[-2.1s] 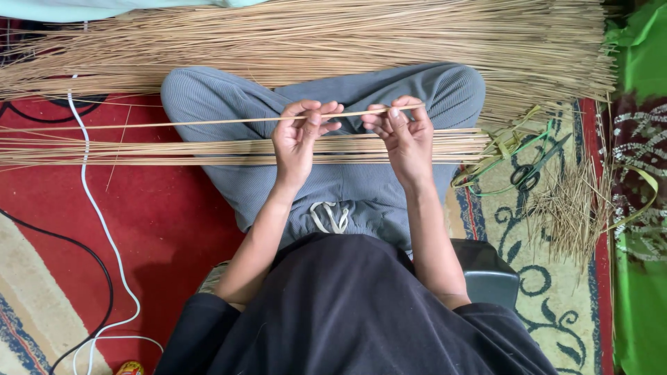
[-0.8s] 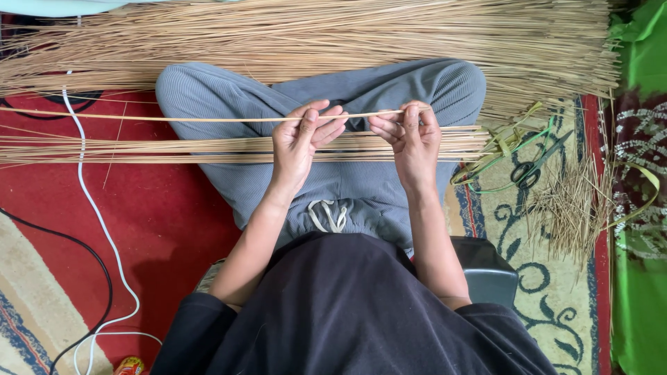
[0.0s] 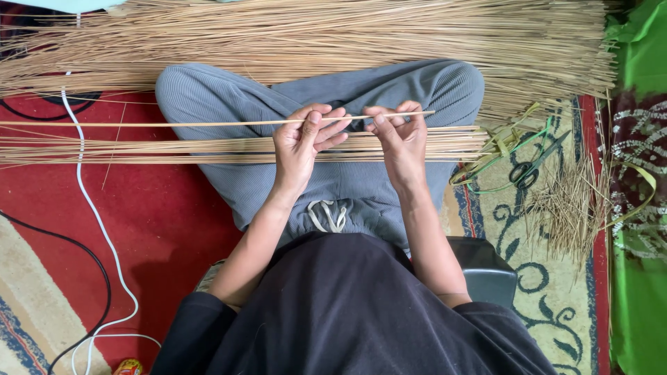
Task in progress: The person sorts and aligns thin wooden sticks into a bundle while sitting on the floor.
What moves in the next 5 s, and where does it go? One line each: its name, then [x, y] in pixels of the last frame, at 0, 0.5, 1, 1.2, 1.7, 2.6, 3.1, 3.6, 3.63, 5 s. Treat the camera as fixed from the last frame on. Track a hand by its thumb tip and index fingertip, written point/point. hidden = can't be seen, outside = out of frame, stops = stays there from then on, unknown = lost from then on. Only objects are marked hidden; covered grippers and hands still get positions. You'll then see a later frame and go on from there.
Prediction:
long thin wooden stick: [217, 124] [217, 121] [216, 114] [215, 124] [218, 123] [233, 128] [233, 122] [233, 108] [233, 108] [256, 110]
left hand: [313, 114]/[328, 107] [320, 114]/[336, 109] [326, 117]/[339, 112] [321, 116]/[335, 109] [285, 111]/[310, 103] [304, 111]/[323, 113] [290, 112]/[312, 113] [292, 107]/[312, 117] [290, 107]/[310, 116] [279, 106]/[309, 110]
right hand: [381, 116]/[400, 108] [372, 115]/[398, 108] [386, 111]/[399, 109] [406, 103]/[408, 106] [419, 109]/[401, 108] [399, 111]/[383, 110] [427, 113]/[410, 111] [420, 112]/[406, 113] [420, 112]/[405, 113] [422, 109]/[399, 111]

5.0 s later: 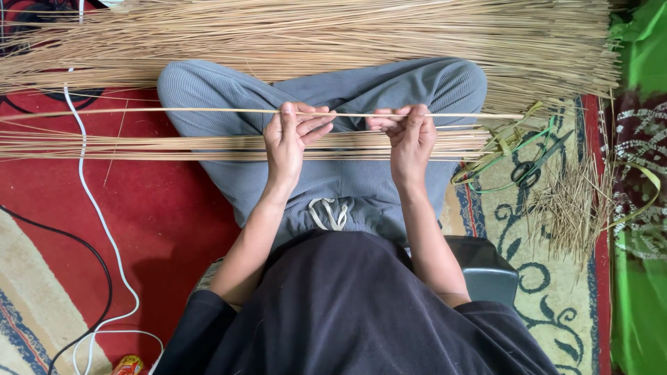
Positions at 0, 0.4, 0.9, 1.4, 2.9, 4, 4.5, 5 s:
long thin wooden stick: [258, 110] [256, 106] [271, 116] [276, 110] [297, 106] [307, 120] [312, 120] [312, 123]
left hand: [282, 106]/[311, 111] [289, 106]/[314, 117] [301, 108]/[327, 112] [304, 108]/[327, 117] [264, 101]/[291, 105] [350, 128]/[338, 111] [355, 134]/[342, 113] [349, 130]/[339, 114]
right hand: [424, 110]/[401, 111] [423, 110]/[402, 116] [400, 112]/[378, 115] [399, 112]/[380, 118] [426, 103]/[412, 97] [380, 120]/[367, 141] [388, 118]/[374, 138] [381, 119]/[369, 141]

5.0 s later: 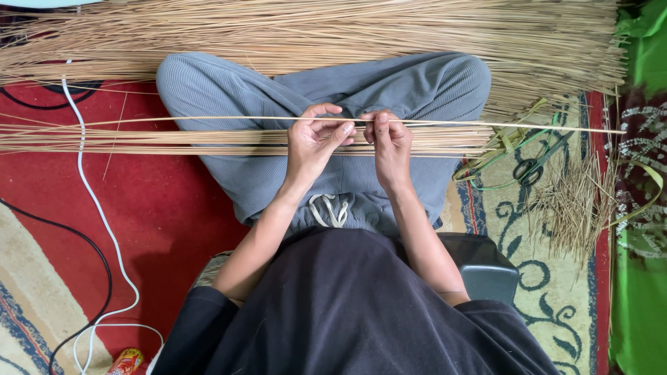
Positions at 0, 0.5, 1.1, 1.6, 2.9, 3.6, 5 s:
long thin wooden stick: [313, 119] [315, 107] [315, 94] [338, 106] [343, 112] [353, 108] [377, 104]
left hand: [350, 127]/[340, 110] [338, 122]/[325, 106] [297, 101]/[288, 78] [256, 94]/[278, 97] [248, 95]/[272, 101] [224, 94]/[248, 97] [165, 96]/[189, 102]
right hand: [382, 115]/[370, 138] [408, 110]/[387, 126] [425, 103]/[403, 103] [429, 99]/[412, 103] [424, 100]/[408, 104] [419, 100]/[405, 104] [440, 94]/[425, 98]

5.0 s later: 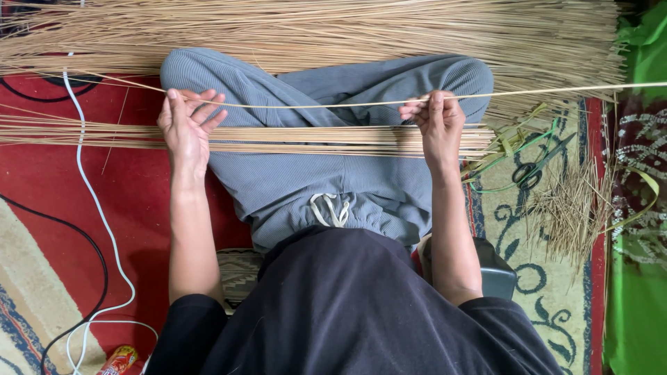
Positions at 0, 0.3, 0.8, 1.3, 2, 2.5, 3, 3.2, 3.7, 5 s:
long thin wooden stick: [380, 103] [375, 105] [375, 102] [396, 108] [372, 101] [366, 116] [339, 114] [338, 105] [330, 103] [307, 113]
left hand: [168, 92]/[192, 99] [163, 91]/[189, 97] [165, 86]/[190, 93] [160, 87]/[188, 97] [173, 83]/[203, 90] [220, 84]/[243, 93] [257, 89]/[278, 98] [257, 89]/[278, 94] [268, 93]/[287, 93] [253, 95]/[271, 101]
right hand: [442, 94]/[428, 99] [437, 98]/[423, 101] [442, 96]/[428, 99] [453, 102]/[440, 106] [449, 99]/[435, 101] [425, 104]/[414, 108] [403, 108]/[390, 112] [402, 106]/[390, 109] [428, 104]/[412, 105] [412, 108]/[396, 113]

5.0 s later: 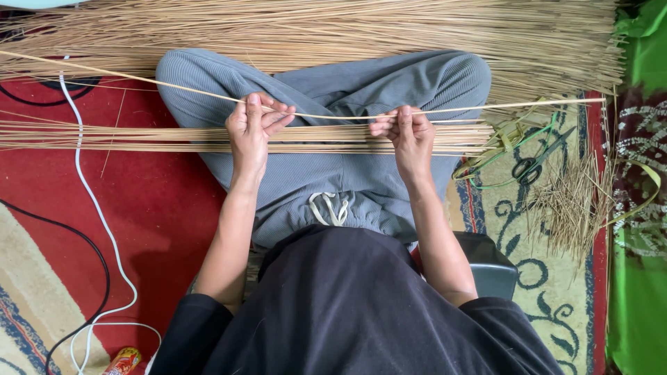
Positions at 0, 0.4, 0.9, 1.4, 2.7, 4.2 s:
long thin wooden stick: [304, 115] [285, 111] [280, 110] [276, 111] [251, 116] [255, 115]
left hand: [249, 97]/[268, 104] [297, 109]/[310, 104] [267, 106]/[284, 111] [266, 105]/[282, 114] [295, 109]/[308, 106] [335, 122]/[325, 108]
right hand: [409, 109]/[393, 114] [395, 110]/[375, 111] [422, 107]/[401, 113] [417, 106]/[396, 114] [414, 111]/[399, 113] [420, 112]/[405, 115]

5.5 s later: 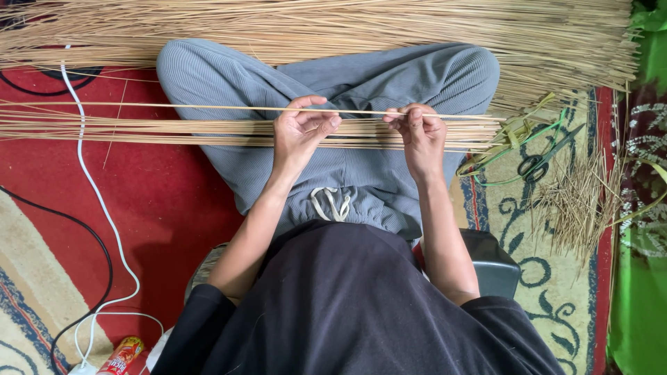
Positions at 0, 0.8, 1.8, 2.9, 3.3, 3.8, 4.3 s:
long thin wooden stick: [254, 107] [254, 108] [252, 99] [242, 106] [216, 110] [217, 94] [245, 101]
left hand: [338, 121]/[324, 100] [327, 117]/[313, 105] [286, 99]/[307, 108] [283, 103]/[304, 107] [301, 102]/[320, 100] [304, 99]/[323, 107] [233, 96]/[261, 91]
right hand: [418, 109]/[404, 113] [420, 110]/[406, 113] [408, 103]/[393, 111] [404, 107]/[383, 111] [422, 108]/[397, 107] [417, 100]/[397, 107] [485, 96]/[462, 94]

